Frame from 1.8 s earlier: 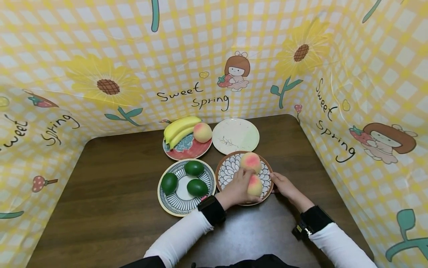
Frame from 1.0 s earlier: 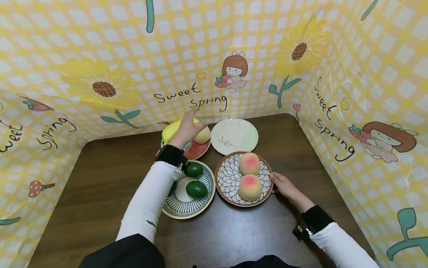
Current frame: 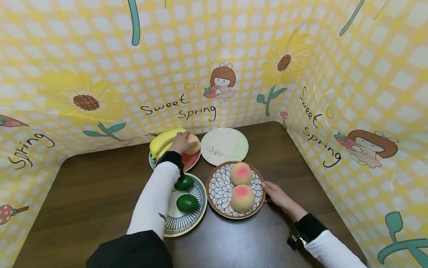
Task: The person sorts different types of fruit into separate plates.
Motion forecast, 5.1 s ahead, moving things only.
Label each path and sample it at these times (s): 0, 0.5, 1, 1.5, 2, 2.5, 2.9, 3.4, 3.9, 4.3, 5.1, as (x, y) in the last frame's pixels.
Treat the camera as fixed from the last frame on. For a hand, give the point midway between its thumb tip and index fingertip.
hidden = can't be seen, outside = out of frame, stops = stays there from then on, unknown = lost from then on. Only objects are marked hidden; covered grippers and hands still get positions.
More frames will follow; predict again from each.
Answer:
pink and yellow peach: (192, 144) (192, 147) (192, 146) (194, 141) (210, 145) (219, 164) (224, 172) (223, 175) (223, 179) (223, 182) (224, 183)
left hand: (187, 137) (191, 145) (190, 144) (192, 137) (208, 142) (218, 163) (222, 171) (222, 174) (221, 177) (223, 180) (223, 182)

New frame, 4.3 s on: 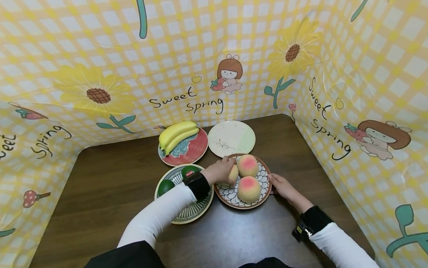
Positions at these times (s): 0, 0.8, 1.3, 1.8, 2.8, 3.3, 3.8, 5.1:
left hand: (229, 172) (229, 174) (228, 172) (226, 173) (208, 158) (191, 144) (177, 133) (167, 132)
right hand: (260, 176) (259, 176) (260, 176) (259, 177) (265, 159) (261, 148) (254, 140) (247, 144)

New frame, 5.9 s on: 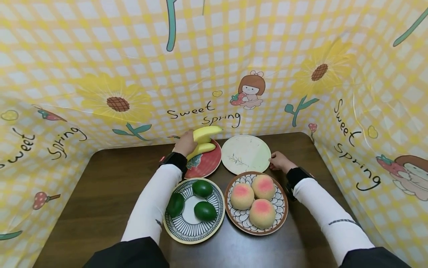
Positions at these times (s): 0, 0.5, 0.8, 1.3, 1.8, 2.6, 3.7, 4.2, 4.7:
yellow banana: (201, 132) (235, 137) (249, 144) (252, 153) stops
left hand: (189, 136) (222, 140) (235, 147) (238, 156) (241, 157) (234, 146) (189, 152) stops

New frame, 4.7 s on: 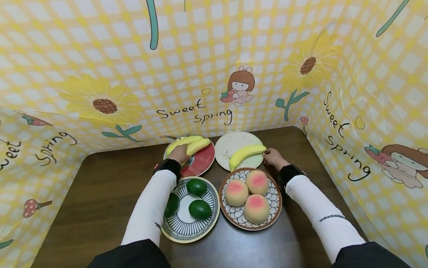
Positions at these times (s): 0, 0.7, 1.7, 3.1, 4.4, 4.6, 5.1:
yellow banana: (193, 147) (213, 135) (239, 143) stops
yellow banana: (182, 141) (182, 141) (182, 141) hidden hidden (188, 145) (195, 138)
left hand: (183, 152) (205, 142) (229, 144) (207, 121) unknown

